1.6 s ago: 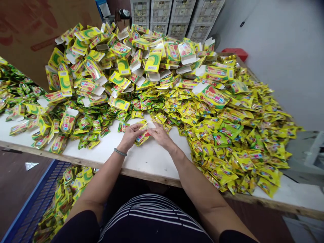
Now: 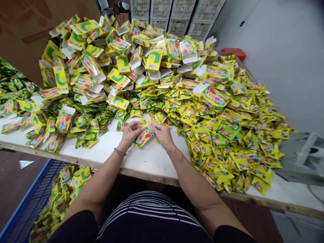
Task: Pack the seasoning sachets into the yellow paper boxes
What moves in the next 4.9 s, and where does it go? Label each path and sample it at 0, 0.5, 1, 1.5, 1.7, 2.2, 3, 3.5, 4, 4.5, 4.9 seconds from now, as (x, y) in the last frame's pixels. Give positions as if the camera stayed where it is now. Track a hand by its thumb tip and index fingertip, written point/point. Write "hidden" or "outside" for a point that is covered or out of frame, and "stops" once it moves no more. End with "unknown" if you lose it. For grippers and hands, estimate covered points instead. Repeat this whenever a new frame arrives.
yellow paper box: (144, 136) (141, 138) (117, 153) hidden hidden hidden hidden hidden hidden hidden hidden
yellow paper box: (118, 102) (118, 102) (118, 102) (118, 102) (118, 102) (118, 102) (116, 103) (116, 121) (143, 141) (143, 138) (144, 141)
bunch of seasoning sachets: hidden hidden (135, 137) (139, 139) (147, 132) (143, 130) (147, 129) (150, 129) (158, 123) (153, 126) (151, 126)
left hand: (146, 128)/(142, 125) (143, 127)/(141, 124) (124, 146)/(124, 140) (122, 127)/(116, 128) (133, 128)/(129, 125) (144, 130)/(140, 131) (128, 101)/(120, 98) (121, 123)/(118, 117) (145, 139)/(140, 135) (144, 134)/(142, 130) (148, 137)/(148, 131)
right hand: (148, 125)/(147, 127) (146, 129)/(143, 124) (149, 126)/(146, 122) (137, 142)/(137, 133) (145, 133)/(146, 131) (144, 130)/(146, 131) (148, 128)/(146, 127) (151, 125)/(150, 125) (157, 120)/(156, 119) (153, 125)/(152, 124) (149, 125)/(151, 124)

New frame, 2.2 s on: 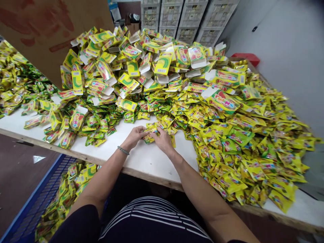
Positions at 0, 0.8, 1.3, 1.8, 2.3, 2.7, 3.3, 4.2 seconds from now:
yellow paper box: (127, 105) (126, 104) (125, 122) (151, 143) (150, 139) (152, 142) (149, 142) (147, 140)
bunch of seasoning sachets: (150, 131) (154, 130) (158, 130) (165, 125) (161, 128) (159, 128) (153, 129) hidden
left hand: (151, 131)/(147, 132) (137, 103)/(129, 101) (129, 124)/(126, 118) (152, 140)/(147, 136) (151, 136)/(149, 131) (155, 138)/(155, 133) (153, 135)/(153, 131) (148, 129)/(145, 128)
right hand: (151, 132)/(153, 133) (155, 130)/(153, 129) (158, 127)/(157, 127) (165, 123)/(164, 121) (161, 127)/(160, 126) (157, 127)/(158, 126) (155, 128)/(156, 130) (152, 131)/(150, 127)

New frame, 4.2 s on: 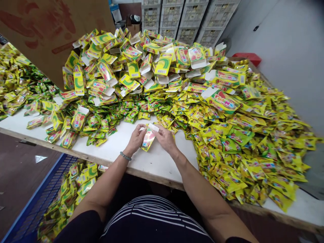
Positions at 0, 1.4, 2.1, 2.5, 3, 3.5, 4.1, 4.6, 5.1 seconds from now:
bunch of seasoning sachets: hidden hidden hidden (131, 135) (147, 129) (151, 131) (149, 132) (151, 136) (149, 134)
left hand: (148, 129)/(146, 128) (147, 133)/(143, 129) (102, 142)/(98, 139) (128, 142)/(131, 137) (142, 132)/(143, 128) (147, 131)/(144, 130) (147, 130)/(142, 131) (150, 133)/(145, 134) (149, 129)/(145, 127)
right hand: (152, 130)/(150, 127) (150, 132)/(145, 130) (154, 137)/(150, 134) (156, 134)/(152, 131) (150, 132)/(148, 131) (152, 131)/(153, 132) (151, 131)/(153, 131) (154, 136)/(152, 132) (149, 132)/(150, 127)

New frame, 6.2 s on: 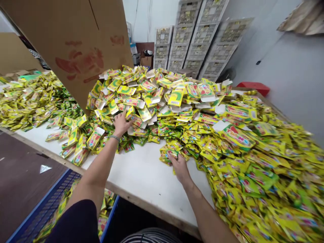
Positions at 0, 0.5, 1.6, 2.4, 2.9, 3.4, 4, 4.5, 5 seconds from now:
yellow paper box: hidden (156, 152) (172, 194) (172, 185) (170, 197) (167, 198) (166, 196) stops
bunch of seasoning sachets: (169, 156) (188, 161) (193, 177) (183, 182) (178, 178) (173, 178) (169, 180) (165, 178) (165, 180)
left hand: (134, 119)/(127, 111) (159, 161)/(155, 154) (176, 198)/(173, 186) (176, 195)/(170, 187) (174, 196)/(172, 186) (173, 195)/(170, 186) (169, 192)/(166, 189) (164, 190)/(163, 186) (165, 193)/(163, 187)
right hand: (168, 153)/(167, 153) (181, 159)/(180, 157) (188, 177)/(190, 176) (179, 181)/(178, 178) (174, 179)/(183, 184) (170, 180)/(174, 179) (168, 180)/(170, 183) (163, 179)/(163, 182) (166, 176)/(167, 179)

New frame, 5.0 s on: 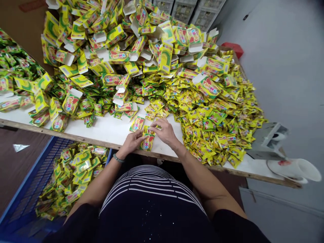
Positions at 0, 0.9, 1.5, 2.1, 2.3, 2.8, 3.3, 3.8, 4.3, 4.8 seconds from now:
yellow paper box: (147, 141) (147, 142) (148, 144) (149, 143) (149, 142) (149, 142) (150, 142) (149, 144) (108, 140) hidden
left hand: (148, 138)/(147, 136) (148, 140)/(148, 137) (146, 138)/(146, 130) (149, 137)/(148, 135) (148, 136)/(145, 132) (148, 137)/(146, 131) (148, 137)/(147, 131) (147, 137)/(149, 135) (119, 131)/(119, 131) (112, 116)/(108, 119)
right hand: (149, 127)/(150, 129) (146, 134)/(148, 138) (148, 135)/(147, 139) (153, 134)/(152, 129) (152, 133)/(150, 132) (151, 132)/(149, 133) (151, 132)/(147, 133) (151, 137)/(147, 134) (161, 125)/(158, 124) (155, 129)/(157, 121)

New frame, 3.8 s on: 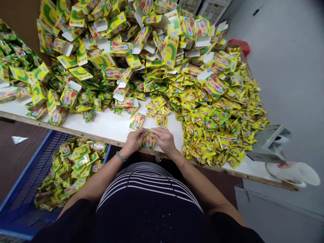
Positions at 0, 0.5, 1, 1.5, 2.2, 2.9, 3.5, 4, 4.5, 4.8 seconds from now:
yellow paper box: (149, 140) (107, 135) hidden hidden hidden hidden hidden hidden hidden hidden
yellow paper box: (137, 121) (137, 121) (137, 121) (137, 121) (137, 121) (137, 121) (137, 121) (140, 119) (152, 131) (154, 134)
bunch of seasoning sachets: (162, 121) (162, 121) (158, 124) (157, 126) (153, 133) (154, 134) (152, 133) (158, 128) (161, 120) (161, 123)
left hand: (148, 133)/(149, 132) (118, 127)/(119, 126) (112, 111)/(108, 113) (114, 113)/(110, 111) (149, 130)/(142, 126) (150, 128)/(145, 128) (152, 133)/(145, 126) (145, 122)/(136, 114) (154, 126)/(150, 125) (156, 128)/(151, 128)
right hand: (151, 134)/(148, 130) (162, 122)/(159, 121) (155, 126)/(158, 118) (154, 126)/(158, 122) (149, 133)/(150, 132) (155, 131)/(155, 131) (150, 134)/(152, 125) (156, 127)/(158, 127) (157, 120)/(158, 119) (157, 123)/(158, 122)

